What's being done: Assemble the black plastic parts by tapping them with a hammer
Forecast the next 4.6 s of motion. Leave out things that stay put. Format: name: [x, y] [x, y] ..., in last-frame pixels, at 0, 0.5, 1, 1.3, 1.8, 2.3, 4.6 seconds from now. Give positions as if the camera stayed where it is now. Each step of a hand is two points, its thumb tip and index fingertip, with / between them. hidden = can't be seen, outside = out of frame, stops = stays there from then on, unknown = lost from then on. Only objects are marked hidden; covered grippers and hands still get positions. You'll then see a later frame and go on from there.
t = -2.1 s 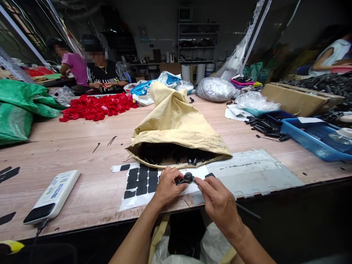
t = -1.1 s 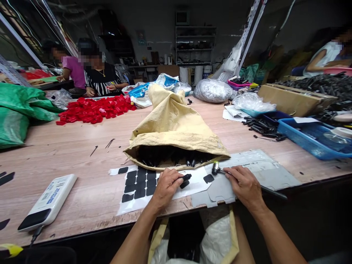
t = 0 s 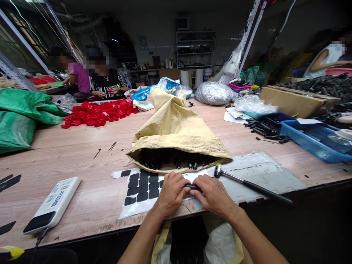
black plastic part: [191, 187] [189, 189] [200, 217] hidden hidden hidden hidden
yellow woven sack: [176, 131] [176, 131] [176, 131] [176, 131] [176, 131] [177, 124] [179, 107]
pile of black plastic parts: [176, 160] [176, 160] [176, 160] [176, 160] [176, 160] [176, 160] [181, 151]
left hand: [189, 188]/[191, 187] [186, 189]/[188, 190] [199, 221]/[202, 221] [195, 252]/[198, 246] [186, 169]/[188, 163] [167, 126]/[166, 124] [187, 143]/[173, 129]
right hand: [193, 190]/[194, 190] [191, 192]/[193, 194] [200, 186]/[200, 189] [197, 188]/[199, 192] [201, 166]/[198, 162] [197, 138]/[195, 134] [183, 26]/[181, 30]

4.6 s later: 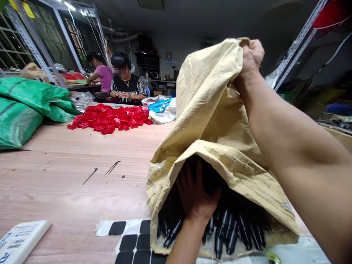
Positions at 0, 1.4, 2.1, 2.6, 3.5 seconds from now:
yellow woven sack: [212, 136] [207, 157] [198, 150] [209, 149] [208, 152]
pile of black plastic parts: [220, 224] hidden [231, 213] [235, 224] [235, 224]
right hand: [241, 38]/[234, 43] [223, 183]/[210, 177] [208, 152]/[204, 146] [254, 179]/[249, 166] outside/[272, 253]

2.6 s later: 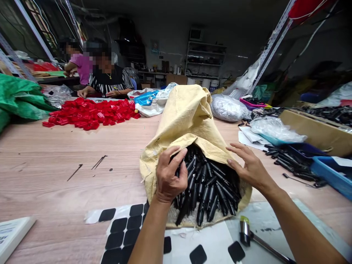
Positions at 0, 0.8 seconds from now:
left hand: [182, 163]/[187, 149] [151, 160]/[145, 159]
right hand: [229, 160]/[225, 149] [251, 238]/[241, 215]

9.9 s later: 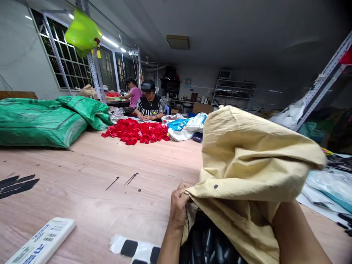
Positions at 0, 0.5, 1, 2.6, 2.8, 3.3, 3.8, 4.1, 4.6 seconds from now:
yellow woven sack: [245, 180] [238, 171] [228, 173] [234, 178] [239, 180] [246, 185] stops
pile of black plastic parts: [212, 246] [222, 261] outside outside stops
left hand: [195, 190]/[196, 199] [191, 182]/[192, 184] [192, 185]/[194, 180] [191, 188]/[189, 185] [189, 187]/[184, 182] outside outside outside outside

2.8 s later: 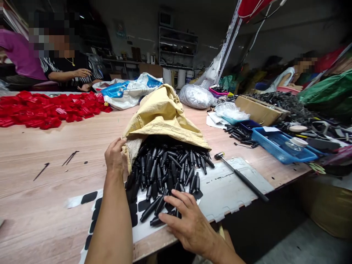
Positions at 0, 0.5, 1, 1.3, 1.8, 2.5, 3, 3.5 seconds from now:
left hand: [127, 139]/[125, 138] [135, 188]/[139, 181] [160, 225]/[160, 221] [161, 226]/[161, 220] [160, 224]/[159, 220] [161, 222]/[160, 218] [161, 227]/[160, 224] [160, 227]/[160, 224]
right hand: [172, 225]/[161, 216] [174, 232]/[164, 217] [179, 223]/[172, 208] [180, 216]/[175, 204] [179, 213]/[175, 204] [193, 187]/[205, 172] [194, 185]/[206, 170] [203, 185]/[208, 170]

